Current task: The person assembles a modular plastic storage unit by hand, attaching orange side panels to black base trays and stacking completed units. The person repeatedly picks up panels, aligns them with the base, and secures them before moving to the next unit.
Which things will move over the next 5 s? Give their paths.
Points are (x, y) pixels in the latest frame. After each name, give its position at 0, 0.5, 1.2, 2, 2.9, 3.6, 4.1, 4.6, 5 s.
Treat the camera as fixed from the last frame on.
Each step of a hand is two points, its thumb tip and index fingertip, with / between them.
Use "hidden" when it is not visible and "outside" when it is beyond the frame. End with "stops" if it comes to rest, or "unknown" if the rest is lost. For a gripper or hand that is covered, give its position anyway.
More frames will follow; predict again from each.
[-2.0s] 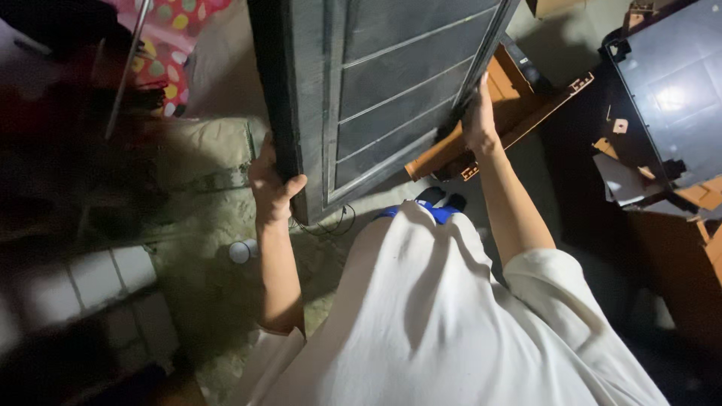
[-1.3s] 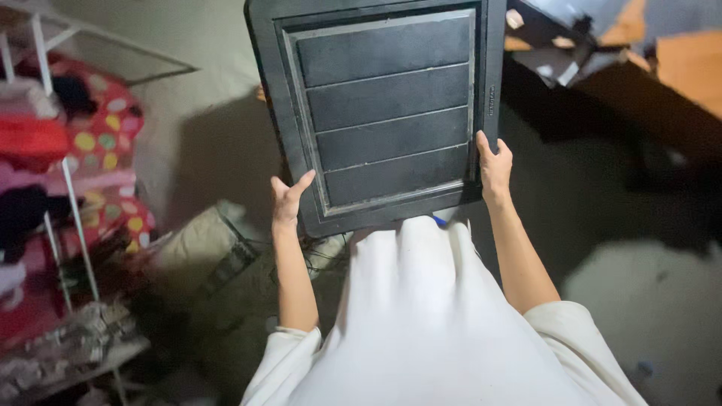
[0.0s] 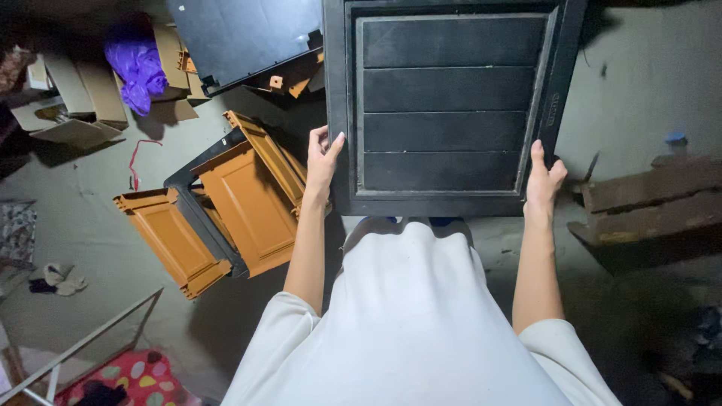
black ribbed cabinet top: (449, 96) (356, 110) (269, 203) (266, 203) (208, 216) (206, 231) (225, 216) (199, 226) (197, 203)
left hand: (341, 134)/(332, 126) (273, 198)/(272, 197) (217, 298)/(214, 300) (206, 277)/(206, 277) (216, 335)/(210, 327) (208, 318)/(210, 311) (220, 305)/(215, 295) (212, 301)/(206, 289) (227, 272)/(227, 264)
right hand: (538, 141)/(539, 153) (451, 115)/(459, 119) (308, 210)/(323, 210) (285, 242)/(301, 246) (178, 282)/(195, 271) (197, 295)/(209, 285) (225, 268)/(242, 258) (240, 278)/(244, 257) (307, 251)/(302, 227)

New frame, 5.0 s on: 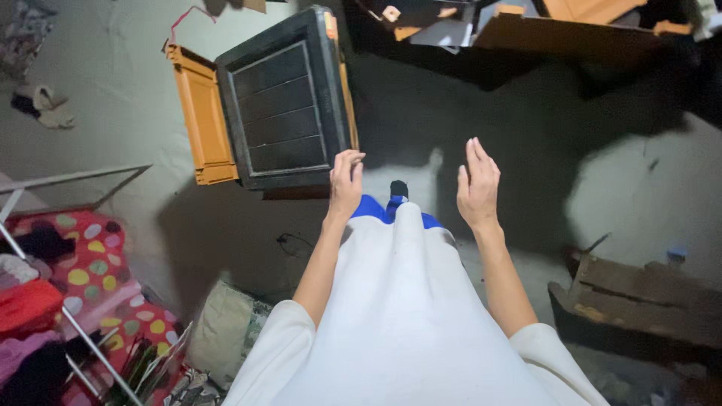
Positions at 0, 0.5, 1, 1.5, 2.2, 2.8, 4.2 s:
smooth black base tray: (387, 46) (387, 46) (387, 46) outside outside outside outside
left hand: (360, 167)/(361, 160) (447, 123)/(443, 98) (464, 55)/(456, 66) outside outside outside/(404, 3) outside
right hand: (461, 172)/(471, 145) (493, 190)/(491, 182) (586, 7)/(569, 3) outside outside outside outside

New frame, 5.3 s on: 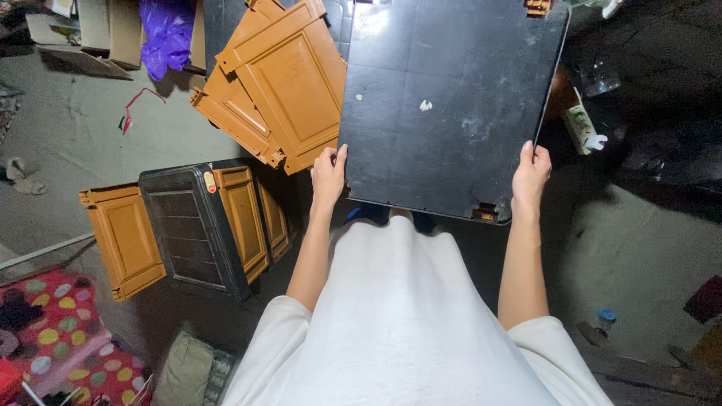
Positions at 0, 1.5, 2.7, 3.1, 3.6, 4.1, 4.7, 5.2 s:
smooth black base tray: (449, 104) (435, 125) (421, 128) (432, 121) (437, 122) (439, 119) stops
left hand: (345, 147)/(339, 157) (330, 214)/(328, 206) (323, 213)/(322, 206) (325, 213)/(328, 210) (328, 212)/(332, 212) (426, 203)/(403, 170) (432, 187)/(413, 153) (435, 180)/(416, 144)
right hand: (528, 143)/(525, 145) (498, 227)/(485, 230) (490, 226)/(491, 225) (492, 225)/(516, 212) (496, 220)/(531, 201) (506, 190)/(520, 165) (509, 154)/(545, 128) (500, 155)/(535, 129)

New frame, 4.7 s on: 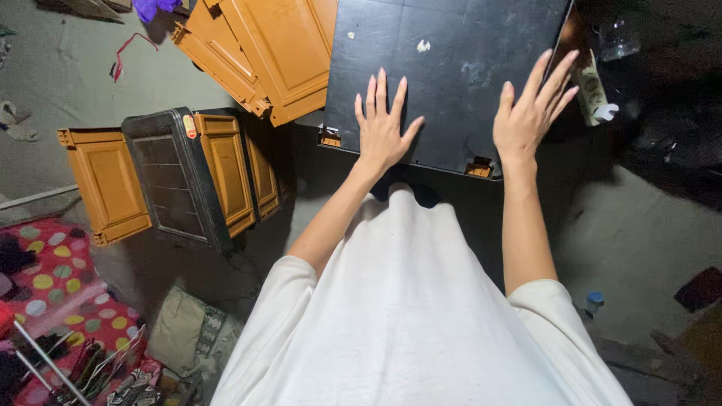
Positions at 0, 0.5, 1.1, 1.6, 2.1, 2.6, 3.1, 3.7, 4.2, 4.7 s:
smooth black base tray: (442, 62) (439, 65) (383, 54) (376, 129) stops
orange side panel: (289, 43) (289, 43) (289, 43) (268, 39) (281, 46) (260, 35) (190, 25) (330, 82) (456, 105) (412, 176)
left hand: (422, 118)/(403, 77) (426, 111)/(407, 66) (268, 123)/(253, 113) (260, 91)/(236, 83) (264, 87)/(252, 89) (232, 74)/(235, 76) (158, 76)/(165, 78) (258, 127)/(263, 127) (282, 154)/(287, 140) (292, 159)/(281, 133)
right hand: (506, 85)/(548, 53) (498, 86)/(537, 54) (411, 96)/(445, 60) (293, 121)/(307, 88) (313, 183)/(322, 177) (335, 176)/(345, 190) (323, 145)/(321, 139) (386, 115)/(379, 110) (521, 166)/(527, 171) (423, 207)/(439, 215)

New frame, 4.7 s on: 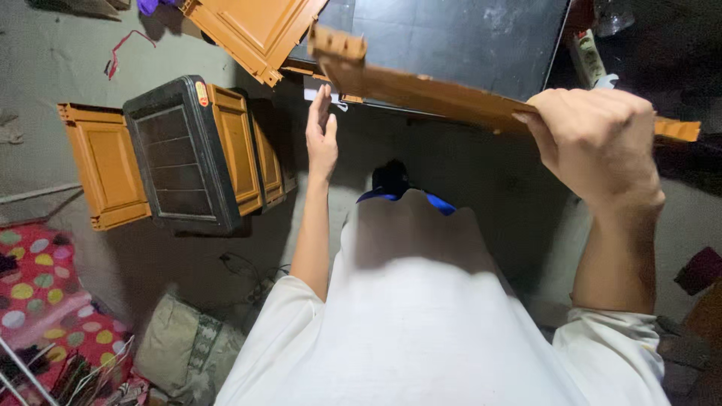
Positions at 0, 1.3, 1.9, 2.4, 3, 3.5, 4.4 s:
orange side panel: (479, 104) (451, 108) (440, 108) (452, 107) (439, 114) (446, 110) (446, 96)
left hand: (332, 116)/(323, 86) (339, 103)/(337, 83) (346, 100)/(339, 84) (347, 102)/(339, 82) (345, 101)/(338, 84) (348, 103)/(339, 89) (346, 95)/(342, 85)
right hand: (520, 104)/(538, 111) (475, 106)/(498, 114) (547, 109)/(570, 88) (517, 125)/(525, 110) (517, 119)/(520, 117) (513, 121)/(521, 117) (517, 113)/(524, 107)

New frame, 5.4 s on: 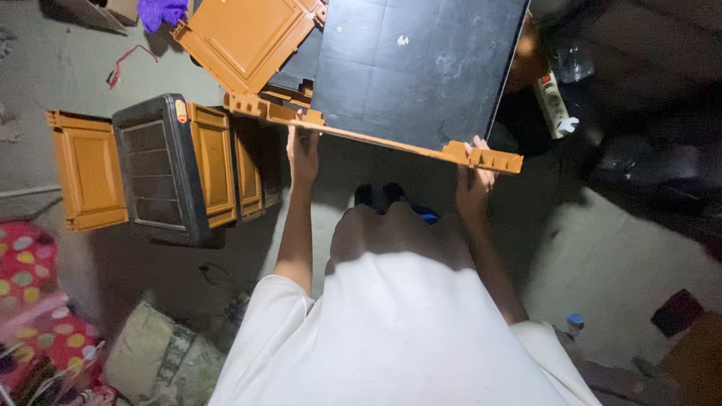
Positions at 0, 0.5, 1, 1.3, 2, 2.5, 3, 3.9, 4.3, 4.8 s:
smooth black base tray: (417, 54) (417, 54) (417, 54) (417, 54) (417, 54) (417, 54) (417, 54) (422, 18) (343, 1) outside
orange side panel: (378, 139) (376, 143) (346, 132) (366, 134) (377, 124) (406, 106) (408, 117) (418, 130) (322, 91) (199, 63)
left hand: (317, 131)/(300, 110) (315, 140)/(305, 126) (341, 159)/(320, 151) (375, 177)/(357, 166) (298, 127)/(270, 118) (289, 95)/(291, 86) (295, 103)/(300, 90) (274, 83)/(303, 58) (193, 82)/(229, 60) (100, 63)/(124, 60)
right hand: (462, 162)/(467, 147) (462, 162)/(465, 157) (458, 167)/(464, 153) (470, 169)/(477, 162) (470, 150)/(467, 141) (479, 140)/(480, 143) (473, 146)/(482, 136) (499, 87)/(495, 90) (434, 48)/(436, 45) (318, 53)/(322, 46)

